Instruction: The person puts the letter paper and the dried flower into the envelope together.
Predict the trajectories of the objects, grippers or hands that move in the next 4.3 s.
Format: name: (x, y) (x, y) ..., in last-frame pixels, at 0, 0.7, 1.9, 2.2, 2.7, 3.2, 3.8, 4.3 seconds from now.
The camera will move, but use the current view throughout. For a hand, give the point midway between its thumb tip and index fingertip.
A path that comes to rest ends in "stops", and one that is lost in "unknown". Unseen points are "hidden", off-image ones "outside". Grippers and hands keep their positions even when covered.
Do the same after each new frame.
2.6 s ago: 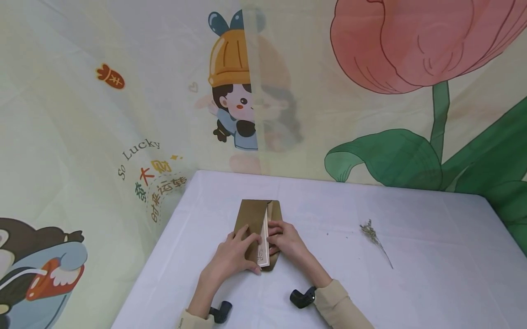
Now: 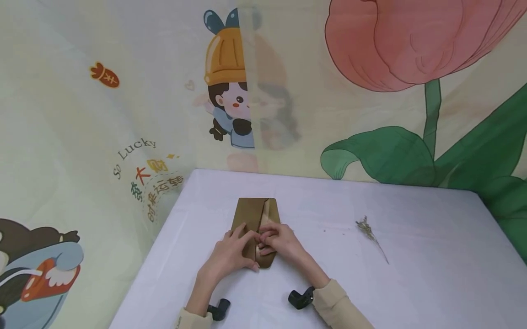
right hand: (259, 237) (276, 234) (311, 239) (321, 239) (336, 237) (350, 238) (369, 234) (371, 237)

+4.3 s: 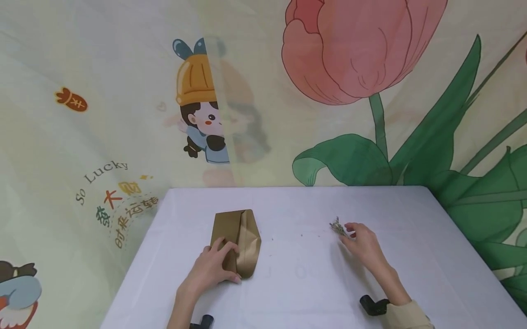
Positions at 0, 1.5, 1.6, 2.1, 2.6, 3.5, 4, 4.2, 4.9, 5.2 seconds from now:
dried flower sprig: (342, 231) (340, 231) (340, 230) (340, 232) (339, 233) (331, 230) (325, 228) (323, 227) (308, 228) (301, 230)
right hand: (342, 234) (345, 237) (346, 237) (346, 239) (345, 239) (338, 237) (329, 233) (326, 233) (312, 235) (306, 237)

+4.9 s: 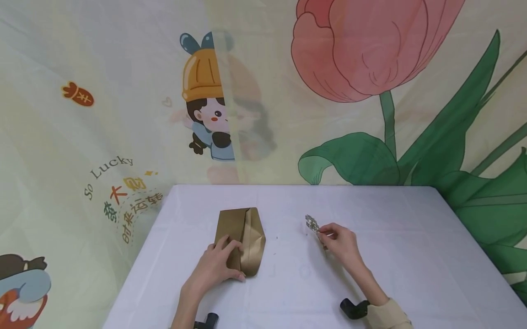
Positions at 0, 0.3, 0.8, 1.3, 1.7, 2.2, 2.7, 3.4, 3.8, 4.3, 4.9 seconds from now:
dried flower sprig: (315, 228) (309, 230) (299, 231) (294, 233) (290, 233) (285, 233) (276, 234) (266, 235) (261, 233) (256, 236) (251, 235)
right hand: (318, 235) (312, 237) (302, 238) (296, 240) (292, 239) (286, 240) (278, 240) (268, 240) (264, 239) (258, 240) (253, 240)

